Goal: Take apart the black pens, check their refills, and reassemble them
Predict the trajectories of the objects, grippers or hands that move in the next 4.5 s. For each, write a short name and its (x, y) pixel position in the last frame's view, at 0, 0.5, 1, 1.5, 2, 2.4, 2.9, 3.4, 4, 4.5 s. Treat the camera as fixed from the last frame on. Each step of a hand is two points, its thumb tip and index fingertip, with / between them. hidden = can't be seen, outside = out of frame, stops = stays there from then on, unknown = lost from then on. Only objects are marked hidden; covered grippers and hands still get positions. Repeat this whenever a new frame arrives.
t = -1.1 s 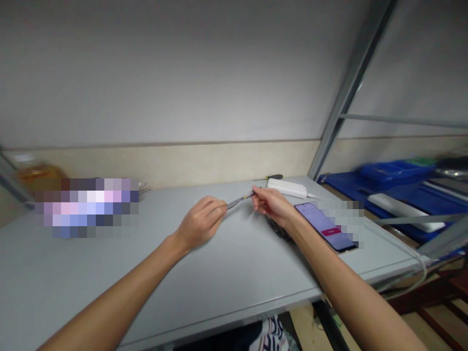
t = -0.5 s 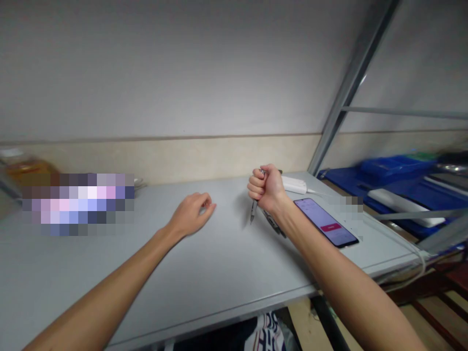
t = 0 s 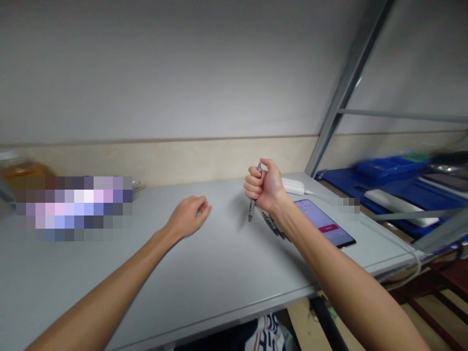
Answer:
black retractable pen: (255, 191) (257, 197) (251, 200) (252, 211) hidden hidden hidden hidden hidden hidden
bunch of black pens: (274, 225) (274, 225) (274, 225) (274, 225) (282, 216) (277, 215) (278, 215) (274, 215) (271, 216) (271, 215)
right hand: (258, 162)/(264, 176) (258, 165)/(264, 178) (247, 177)/(246, 181) (247, 207)/(244, 205) (255, 207)/(257, 194) (253, 210)/(261, 192) (251, 209)/(261, 191) (250, 205)/(262, 191) (250, 209)/(262, 195) (250, 208)/(259, 198)

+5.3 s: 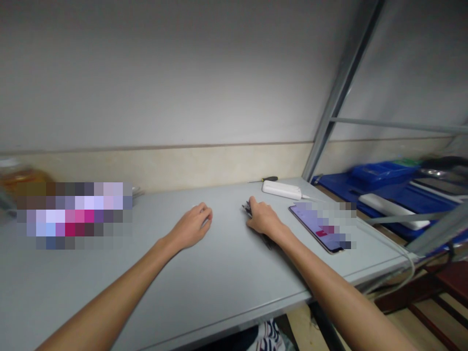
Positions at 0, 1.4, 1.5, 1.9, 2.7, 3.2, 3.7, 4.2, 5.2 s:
bunch of black pens: (261, 222) (217, 204) (217, 205) (219, 206) (217, 208) (219, 225) (206, 230) (182, 226) (169, 234)
left hand: (209, 220)/(211, 223) (234, 222)/(234, 204) (233, 221)/(232, 204) (233, 223)/(229, 203) (230, 220)/(228, 202) (236, 228)/(230, 219) (217, 226)/(215, 215) (193, 226)/(187, 225) (187, 240)/(176, 216)
right hand: (254, 220)/(250, 206) (207, 208)/(219, 180) (204, 208)/(219, 180) (209, 203)/(220, 180) (201, 205)/(215, 182) (211, 197)/(217, 201) (211, 200)/(209, 199) (208, 216)/(209, 203) (201, 234)/(196, 225)

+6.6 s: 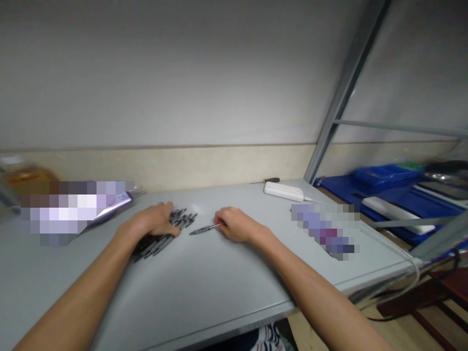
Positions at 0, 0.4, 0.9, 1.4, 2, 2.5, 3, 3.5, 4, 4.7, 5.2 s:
black retractable pen: (209, 228) (233, 206) (229, 231) (227, 229) (232, 218) (227, 218) (232, 213) (230, 212) (229, 208) (227, 204) (227, 199)
left hand: (179, 232)/(172, 210) (205, 213)/(209, 200) (229, 226)/(231, 225) (227, 216)/(221, 224) (227, 221)/(227, 222) (222, 215)/(224, 218) (218, 213)/(216, 215) (215, 210)/(213, 213) (213, 206)/(211, 212) (206, 200)/(205, 210) (201, 197)/(200, 204)
right hand: (220, 226)/(218, 226) (232, 211)/(237, 215) (226, 244)/(241, 236) (221, 234)/(231, 241) (236, 220)/(237, 221) (232, 221)/(235, 221) (238, 212)/(242, 220) (241, 209)/(245, 218) (243, 207)/(242, 208) (246, 203)/(245, 199) (254, 196)/(252, 194)

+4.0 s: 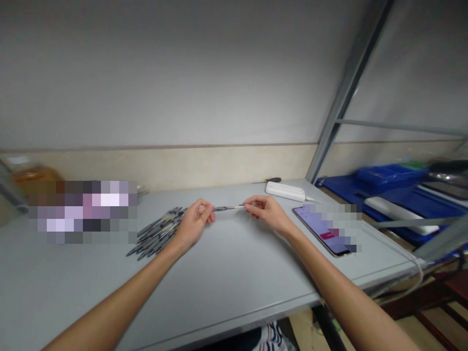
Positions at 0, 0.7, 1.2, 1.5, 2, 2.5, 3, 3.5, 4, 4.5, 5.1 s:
left hand: (215, 206)/(212, 211) (207, 200)/(206, 210) (202, 197)/(201, 204) (203, 198)/(202, 205) (203, 198)/(202, 205) (203, 198)/(202, 205) (212, 204)/(210, 210) stops
right hand: (244, 207)/(243, 208) (247, 203)/(246, 199) (255, 196)/(253, 194) (253, 197)/(252, 195) (252, 198)/(252, 196) (251, 198)/(251, 196) (244, 207)/(243, 201) (243, 202)/(244, 212) (246, 201)/(246, 210) (245, 203)/(245, 206) (242, 208)/(241, 205)

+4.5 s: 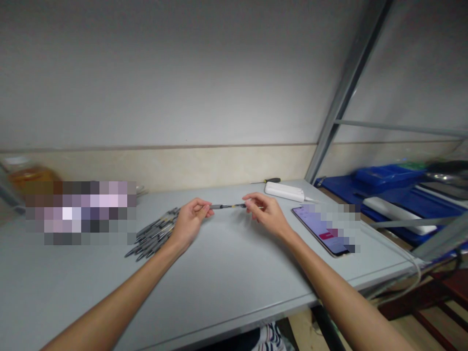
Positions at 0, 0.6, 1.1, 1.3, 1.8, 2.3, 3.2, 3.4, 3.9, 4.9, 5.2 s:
black retractable pen: (230, 206) (230, 205) (229, 205) (230, 208) (233, 209) (258, 206) (253, 204) (253, 206) (254, 205) (257, 216) (257, 219)
left hand: (213, 204)/(211, 206) (212, 204)/(210, 209) (212, 205)/(210, 210) (213, 207)/(210, 211) (214, 210)/(212, 213) (228, 224)/(228, 225) (196, 222)/(200, 218) (190, 220)/(199, 218) (189, 218)/(198, 216) (189, 217)/(192, 214) (191, 218)/(193, 217)
right hand: (245, 203)/(244, 206) (241, 208)/(241, 205) (241, 209)/(241, 203) (242, 207)/(244, 210) (247, 207)/(254, 214) (264, 178)/(260, 185) (254, 174)/(259, 187) stops

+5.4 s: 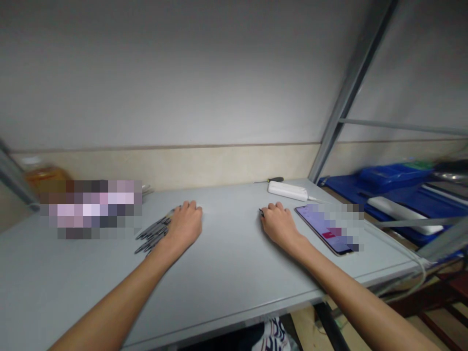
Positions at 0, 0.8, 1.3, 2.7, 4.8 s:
black retractable pen: (273, 224) (292, 226) (297, 225) (306, 225) (304, 227)
left hand: (196, 217)/(198, 217) (195, 218)/(199, 216) (195, 219)/(200, 217) (196, 219)/(201, 217) (203, 227)/(212, 223)
right hand: (265, 216)/(264, 217) (283, 217)/(285, 217) (291, 217)/(290, 215) (299, 215)/(297, 211) unknown

